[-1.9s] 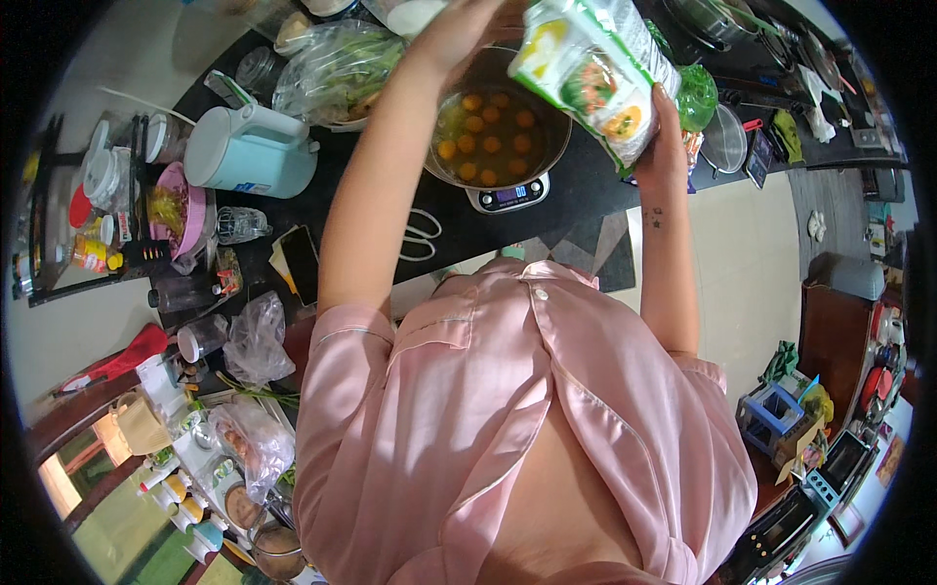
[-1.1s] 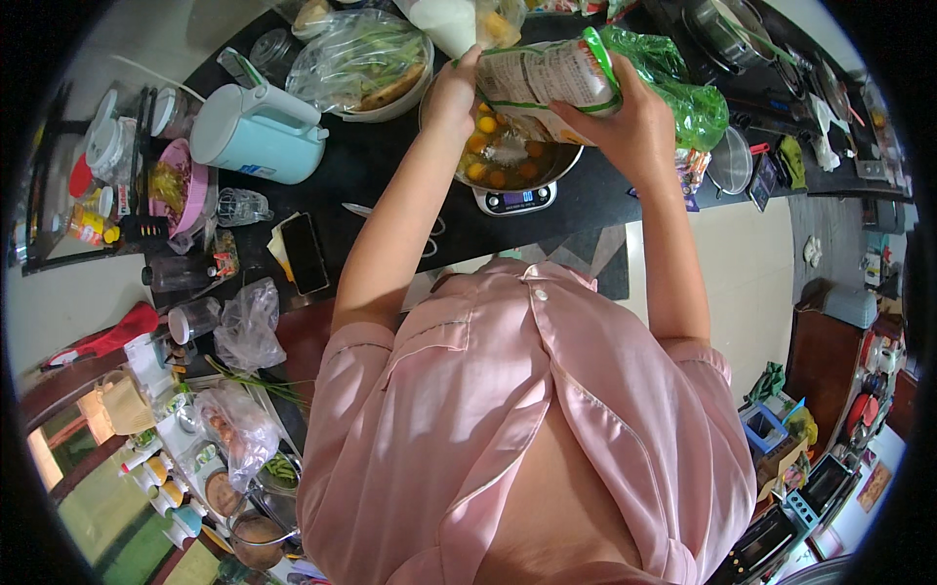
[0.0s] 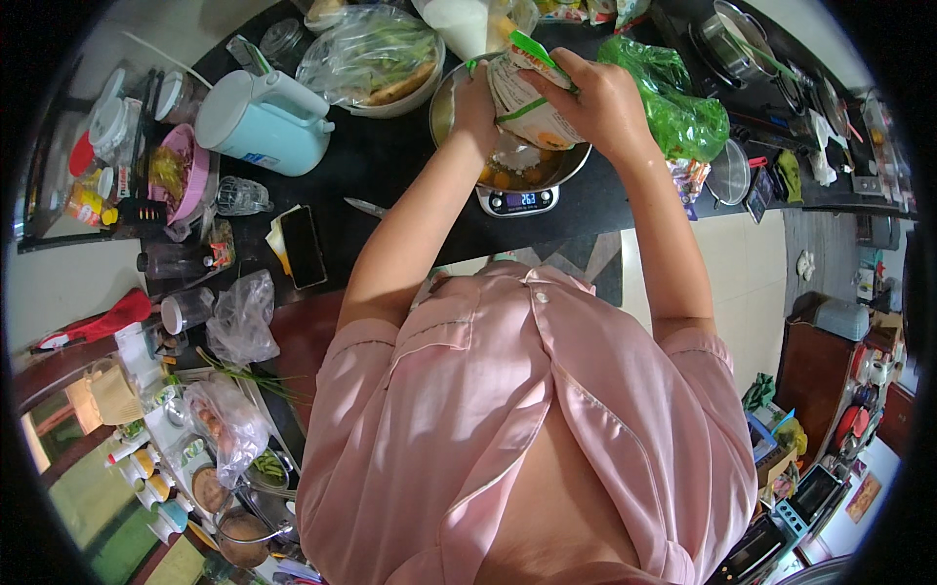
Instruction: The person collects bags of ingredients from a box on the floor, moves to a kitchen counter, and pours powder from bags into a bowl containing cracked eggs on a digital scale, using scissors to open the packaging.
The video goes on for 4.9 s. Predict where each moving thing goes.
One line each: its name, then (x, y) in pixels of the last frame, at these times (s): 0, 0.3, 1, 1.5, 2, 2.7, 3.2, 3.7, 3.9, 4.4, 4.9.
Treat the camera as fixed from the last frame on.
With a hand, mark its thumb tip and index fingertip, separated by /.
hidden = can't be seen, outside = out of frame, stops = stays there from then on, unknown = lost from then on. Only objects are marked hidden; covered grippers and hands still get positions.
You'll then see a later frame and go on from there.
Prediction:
green and white flour bag: (533, 91) (530, 89) (550, 82) (542, 83) (545, 86) (545, 82) (527, 94) (532, 81) (531, 74) (539, 63) (543, 66)
left hand: (483, 62)/(499, 61) (477, 67)/(491, 64) (474, 59)/(496, 62) (464, 53)/(497, 54) (463, 63)/(481, 60) (442, 75)/(474, 77) (445, 72)/(479, 69) (459, 62)/(500, 55) (452, 54)/(491, 45) (459, 47)/(493, 38) (459, 48)/(491, 50)
right hand: (531, 80)/(552, 57) (538, 63)/(556, 45) (599, 49)/(611, 36) (575, 49)/(586, 48) (588, 49)/(597, 51) (585, 50)/(598, 56) (555, 62)/(569, 65) (553, 67)/(560, 42) (607, 105)/(616, 96) (617, 88)/(620, 80) (601, 99)/(606, 97)

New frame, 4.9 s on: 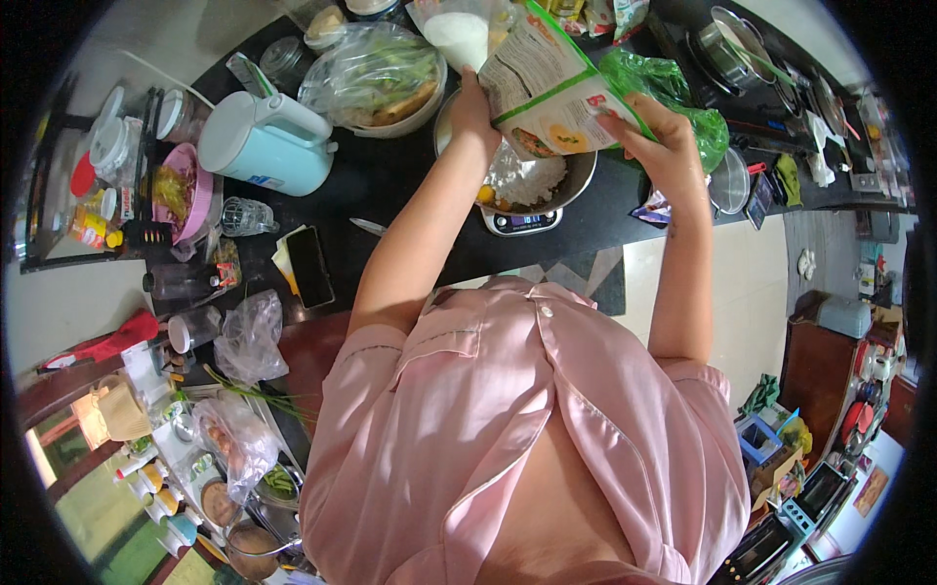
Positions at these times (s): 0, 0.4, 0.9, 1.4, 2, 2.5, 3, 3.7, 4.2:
green and white flour bag: (549, 88) (557, 104) (549, 97) (568, 108) (546, 113) (563, 111) (574, 115) (560, 123) (560, 119)
left hand: (465, 68)/(496, 69) (462, 64)/(499, 61) (474, 80)/(495, 78) (481, 83)/(496, 82) (468, 85)/(480, 83) (471, 61)/(504, 62) (462, 59)/(495, 60) (450, 59)/(491, 53) (468, 73)/(499, 73)
right hand: (608, 124)/(612, 121) (606, 103)/(613, 101) (602, 102)/(604, 96) (626, 98)/(630, 97) (602, 109)/(605, 103) (602, 98)/(606, 95) (635, 97)/(631, 98) (608, 104)/(614, 101) (605, 85)/(608, 84)

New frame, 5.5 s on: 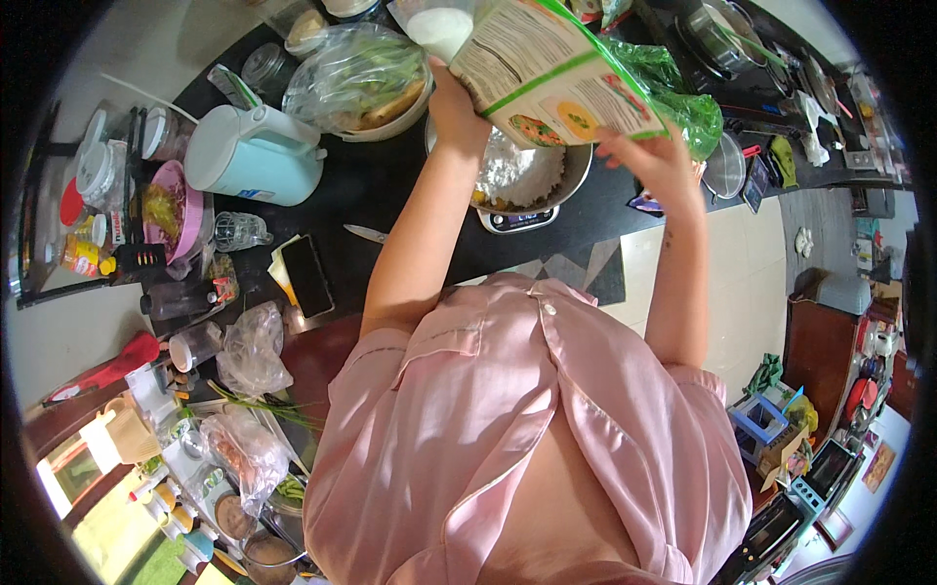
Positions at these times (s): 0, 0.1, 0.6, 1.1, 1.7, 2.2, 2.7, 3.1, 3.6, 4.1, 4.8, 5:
green and white flour bag: (549, 70) (553, 82) (540, 73) (543, 78) (546, 70) (531, 64) (565, 92) (574, 82) (569, 87) (562, 94) (553, 106) (550, 103)
left hand: (431, 61)/(473, 54) (431, 61)/(472, 52) (434, 68)/(469, 59) (427, 71)/(459, 69) (447, 69)/(472, 57) (451, 73)/(471, 60) (460, 55)/(483, 49) (447, 54)/(470, 51) (456, 62)/(468, 55) (461, 58)/(477, 55) (443, 55)/(468, 54) (431, 59)/(469, 53)
right hand: (610, 120)/(604, 105) (586, 130)/(584, 119) (575, 116)/(570, 108) (610, 111)/(603, 112) (609, 102)/(601, 101) (602, 113)/(594, 108) (594, 125)/(596, 106) (602, 121)/(600, 106) (594, 123)/(594, 118) (585, 133)/(587, 127) (628, 110)/(628, 97) (632, 100)/(630, 90)

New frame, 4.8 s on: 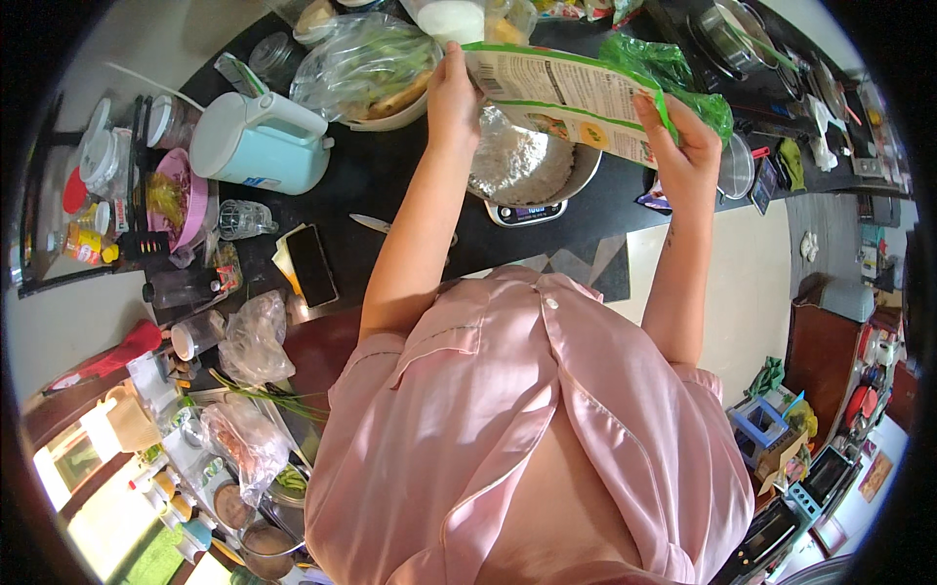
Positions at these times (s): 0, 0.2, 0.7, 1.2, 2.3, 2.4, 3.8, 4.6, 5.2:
green and white flour bag: (564, 99) (561, 96) (581, 75) (582, 80) (602, 93) (600, 90) (589, 81) (567, 70) (573, 86)
left hand: (453, 46)/(479, 45) (442, 49)/(480, 44) (484, 71)/(500, 69) (491, 79)/(501, 75) (500, 81)/(509, 79) (498, 78)/(508, 76) (505, 94)/(510, 95) (494, 94)/(500, 88) (482, 104)/(474, 86)
right hand: (640, 105)/(640, 93) (645, 96)/(642, 85) (653, 59)/(652, 47) (661, 59)/(658, 52) (682, 74)/(674, 70) (686, 75)/(676, 70) (648, 47)/(646, 38) (657, 79)/(657, 63) (639, 58)/(647, 52)

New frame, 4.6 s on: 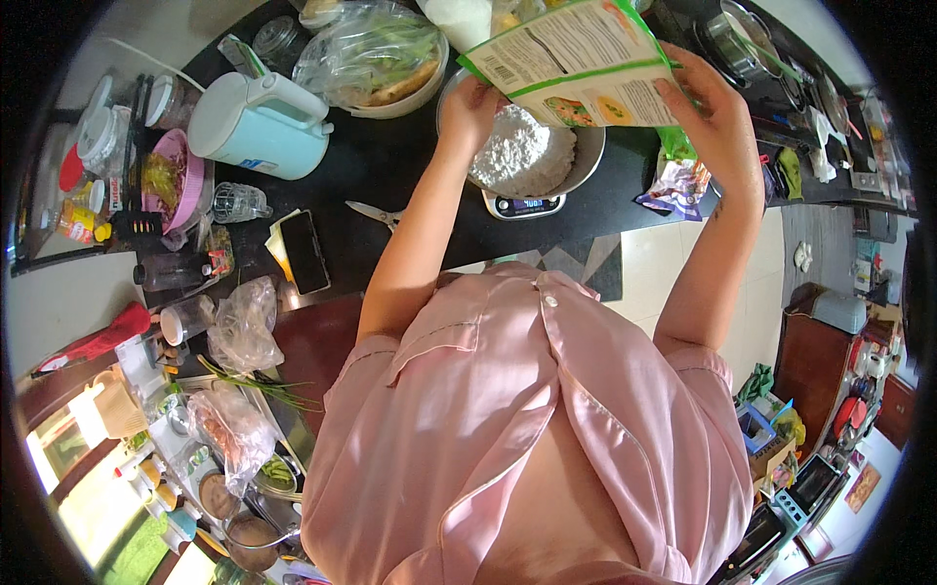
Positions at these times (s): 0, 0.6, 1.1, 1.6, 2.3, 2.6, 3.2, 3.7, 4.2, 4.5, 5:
green and white flour bag: (574, 64) (579, 80) (599, 92) (600, 87) (295, 208) (198, 374) (207, 454) (211, 441) (231, 443) (223, 436) (219, 409)
clear plastic bag of eggshells: (230, 430) (230, 430) (230, 430) (230, 430) (230, 430) (235, 427) (237, 425) (237, 428) (245, 414) (245, 414) (246, 402)
left hand: (499, 86)/(505, 80) (486, 95)/(479, 77) (489, 107)/(475, 84) (501, 124)/(500, 99) (237, 418)/(232, 403) (244, 488)/(231, 487) (244, 483)/(243, 482) (245, 483)/(246, 481) (241, 472)/(240, 471) (231, 449)/(221, 447) (221, 413)/(223, 410)
right hand: (664, 77)/(665, 62) (649, 55)/(656, 51) (667, 65)/(671, 59) (658, 112)/(648, 103) (325, 208)/(323, 199) (183, 340)/(182, 333) (177, 444)/(175, 439) (184, 430)/(185, 426) (238, 443)/(237, 443) (223, 440)/(224, 440) (195, 412)/(190, 405)

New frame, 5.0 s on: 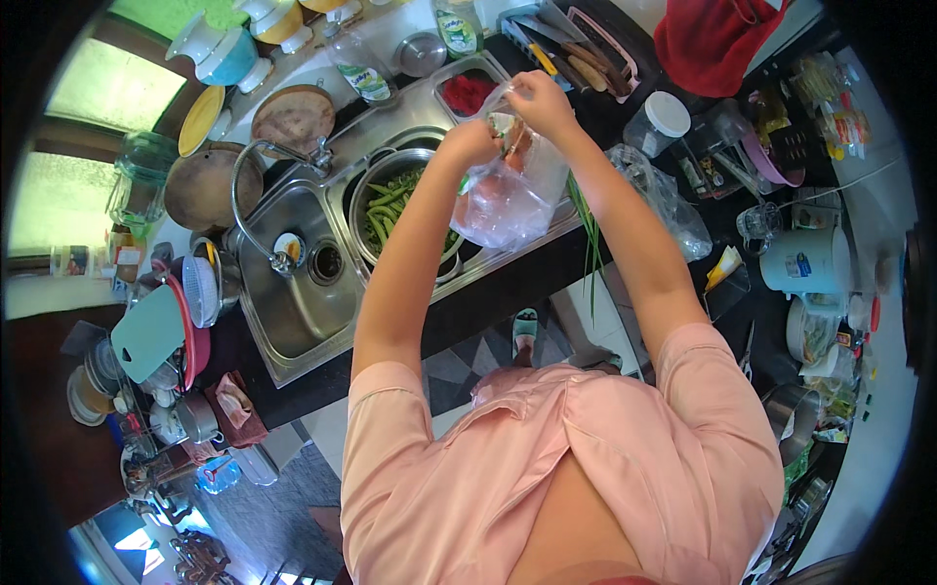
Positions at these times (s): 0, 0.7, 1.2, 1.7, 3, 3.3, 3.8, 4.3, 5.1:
green and white flour bag: (505, 140) (516, 152) (491, 140) (584, 163) stops
clear plastic bag of eggshells: (508, 178) (519, 176) (506, 162) (532, 168) stops
purple and white rice flour bag: (748, 499) (748, 499) (748, 499) (748, 499) (767, 523) (788, 501) (800, 378) (799, 364) (782, 389)
left hand: (502, 145)/(494, 142) (487, 180)/(500, 138) (469, 162)/(471, 125) (738, 273)/(747, 262) (771, 520)/(774, 511) (786, 492)/(797, 472) (756, 375)/(755, 375) (741, 343)/(749, 347) (767, 333)/(774, 323)
right hand: (506, 101)/(508, 91) (515, 52)/(522, 51) (543, 127)/(555, 100) (739, 392)/(736, 382) (757, 553)/(763, 546) (792, 523)/(791, 525) (827, 421)/(824, 422) (839, 404)/(836, 401) (808, 396)/(806, 395)

